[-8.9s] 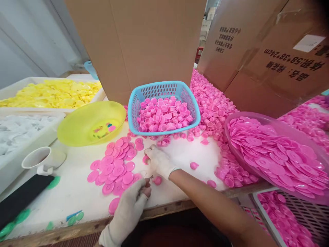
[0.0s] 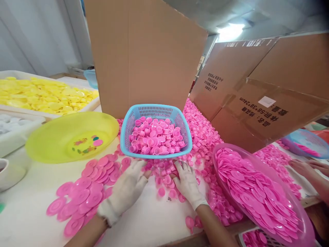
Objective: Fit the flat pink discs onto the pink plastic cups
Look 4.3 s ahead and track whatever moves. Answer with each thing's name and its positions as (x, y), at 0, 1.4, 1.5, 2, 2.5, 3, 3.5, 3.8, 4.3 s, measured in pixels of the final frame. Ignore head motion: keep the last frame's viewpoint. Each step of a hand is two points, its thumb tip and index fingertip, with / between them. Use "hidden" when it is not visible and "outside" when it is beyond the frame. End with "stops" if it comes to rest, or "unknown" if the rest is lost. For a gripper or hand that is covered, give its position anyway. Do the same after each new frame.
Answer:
small pink cup: hidden (143, 194) (140, 200) (139, 228) (137, 233) (136, 239) stops
small pink cup: hidden (148, 212) (148, 212) (148, 212) (148, 211) (140, 221) stops
small pink cup: hidden (160, 218) (161, 215) (158, 222) (151, 234) stops
small pink cup: hidden hidden hidden hidden (169, 201) (160, 239) stops
small pink cup: hidden hidden hidden hidden hidden hidden (162, 188) (159, 219) (158, 224)
left hand: (147, 175)/(151, 167) (142, 195)/(138, 200) (139, 196)/(137, 201) (140, 224)/(136, 233) (149, 214)/(151, 211) (135, 218)/(144, 217) (141, 191)/(145, 188) (136, 195)/(142, 199) (146, 187)/(148, 183)
right hand: (175, 174)/(175, 161) (160, 219)/(161, 212) (161, 220)/(162, 214) (166, 231)/(159, 229) (173, 206)/(168, 206) (169, 203)/(165, 206) (166, 193)/(161, 195) (167, 216)/(166, 224) (170, 196)/(166, 195)

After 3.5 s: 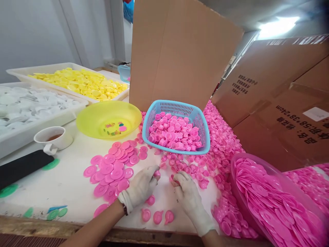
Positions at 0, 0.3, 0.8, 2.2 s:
small pink cup: (173, 180) (168, 206) (167, 209) (167, 209)
left hand: (155, 176)/(159, 175) (150, 179)/(154, 183) (160, 175)/(161, 172) (158, 166)/(162, 168)
right hand: (177, 185)/(172, 185) (175, 205)/(174, 212) (180, 189)/(176, 188) (177, 186)/(172, 183)

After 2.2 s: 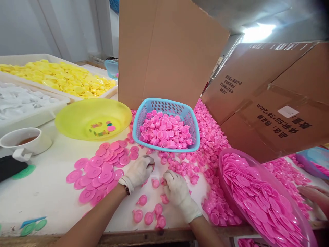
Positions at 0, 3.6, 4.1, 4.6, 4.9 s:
right hand: (169, 185)/(165, 182) (161, 165)/(162, 161) (168, 168)/(169, 165) (186, 170)/(183, 163) (180, 172)/(175, 167)

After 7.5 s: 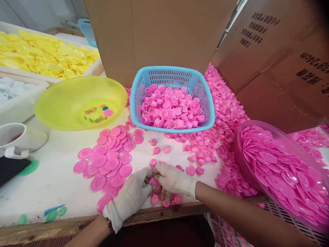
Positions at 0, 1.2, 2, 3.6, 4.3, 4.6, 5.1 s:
left hand: (148, 186)/(151, 185) (138, 200)/(145, 193) (144, 196)/(144, 195) (145, 218)/(148, 214) (150, 190)/(149, 191) (151, 189)/(150, 188) (148, 189)/(150, 185)

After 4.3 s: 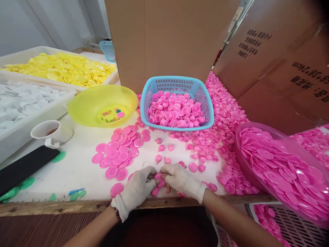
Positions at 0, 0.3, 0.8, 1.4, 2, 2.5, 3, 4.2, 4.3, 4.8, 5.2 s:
flat pink disc: hidden hidden hidden (133, 180) (158, 192) (154, 192) (155, 179) hidden hidden hidden hidden
flat pink disc: (117, 190) (117, 190) (117, 190) (117, 190) (117, 190) (117, 190) (117, 190) (142, 179) (151, 174) (156, 172) (156, 170)
left hand: (156, 180)/(155, 181) (157, 179)/(156, 179) (154, 180)/(156, 176) (119, 173)/(118, 175) (145, 186)/(145, 186) (151, 190)/(149, 193) (150, 182)/(151, 181) (140, 177)/(136, 181) (149, 172)/(146, 174) (157, 167)/(155, 170) (158, 173)/(155, 171)
right hand: (164, 177)/(163, 182) (160, 179)/(158, 178) (159, 177)/(156, 178) (149, 166)/(144, 163) (162, 190)/(156, 192) (159, 192)/(158, 191) (158, 183)/(157, 179) (157, 173)/(155, 177) (157, 171)/(157, 176) (158, 169)/(157, 168) (159, 169)/(158, 168)

